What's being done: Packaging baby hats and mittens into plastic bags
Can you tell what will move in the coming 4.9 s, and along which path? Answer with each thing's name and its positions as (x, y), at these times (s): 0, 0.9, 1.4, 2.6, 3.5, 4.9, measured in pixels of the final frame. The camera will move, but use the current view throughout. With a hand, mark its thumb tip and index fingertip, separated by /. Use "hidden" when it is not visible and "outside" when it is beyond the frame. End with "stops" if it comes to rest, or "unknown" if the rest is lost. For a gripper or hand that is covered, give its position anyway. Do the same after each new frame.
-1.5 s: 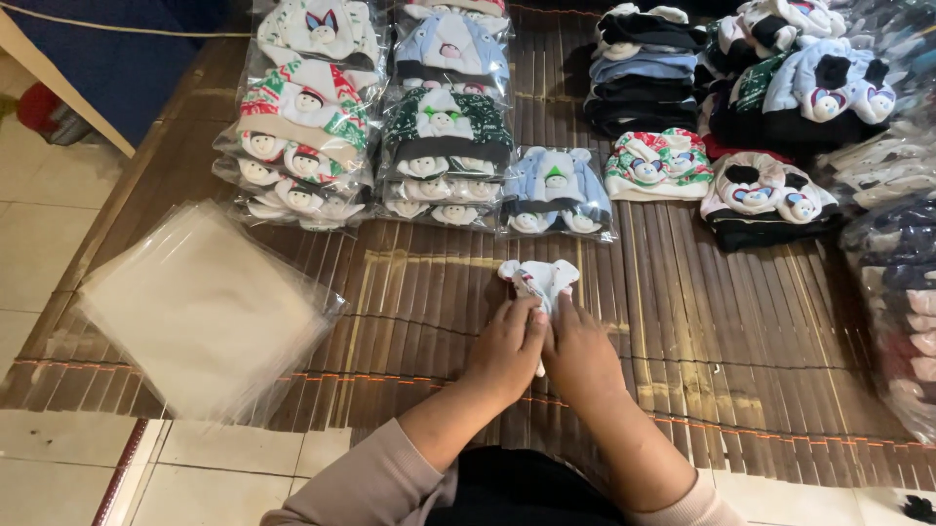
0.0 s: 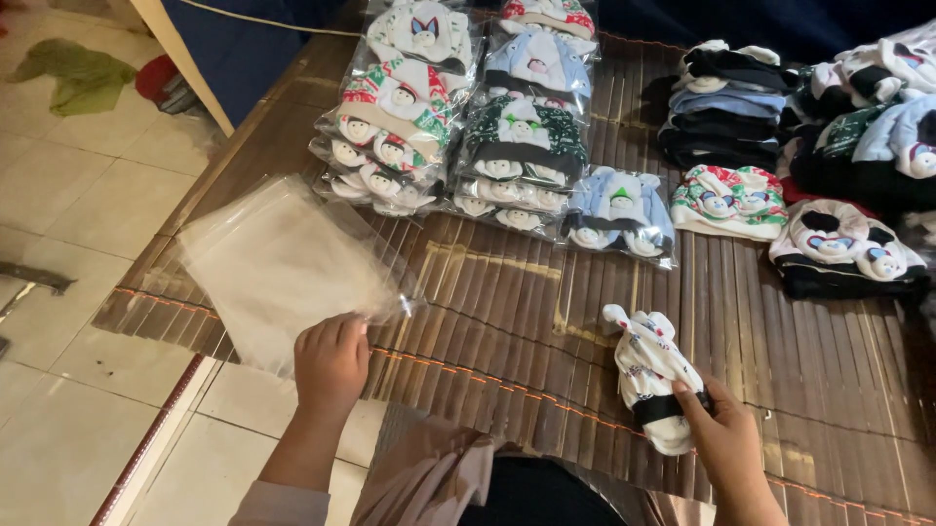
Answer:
white patterned baby hat and mitten set with black trim: (655, 380) (717, 415) (735, 416) (633, 437) (639, 365) (585, 344)
clear plastic bag: (292, 273) (574, 334) (586, 328) (589, 310) (606, 278) (558, 302)
left hand: (363, 335)/(363, 319) (562, 418)/(564, 400) (559, 382)/(560, 376) (585, 385)/(590, 367) (613, 370)/(641, 342) (622, 414)/(644, 397)
right hand: (681, 389)/(687, 377) (747, 437)/(755, 420) (769, 442)/(779, 420) (672, 462)/(654, 425) (641, 419)/(665, 425) (607, 419)/(615, 388)

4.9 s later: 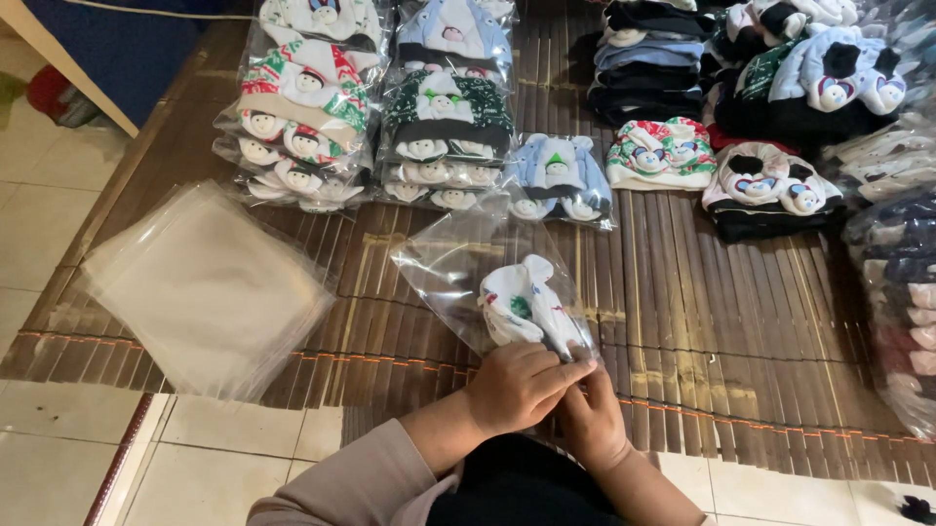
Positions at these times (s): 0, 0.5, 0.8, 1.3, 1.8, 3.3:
white patterned baby hat and mitten set with black trim: (532, 314) (527, 303) (529, 302) (513, 294) (509, 290) (546, 307)
clear plastic bag: (494, 278) (497, 277) (504, 281) (488, 285) (489, 280) (549, 299)
left hand: (571, 379)/(589, 359) (552, 365)/(573, 346) (544, 365)/(549, 345) (543, 346)/(553, 313) (554, 369)/(566, 325) (475, 299)/(499, 257)
right hand: (564, 384)/(570, 351) (553, 379)/(555, 349) (541, 397)/(549, 359) (519, 409)/(526, 361) (518, 402)/(520, 347) (623, 300)/(620, 298)

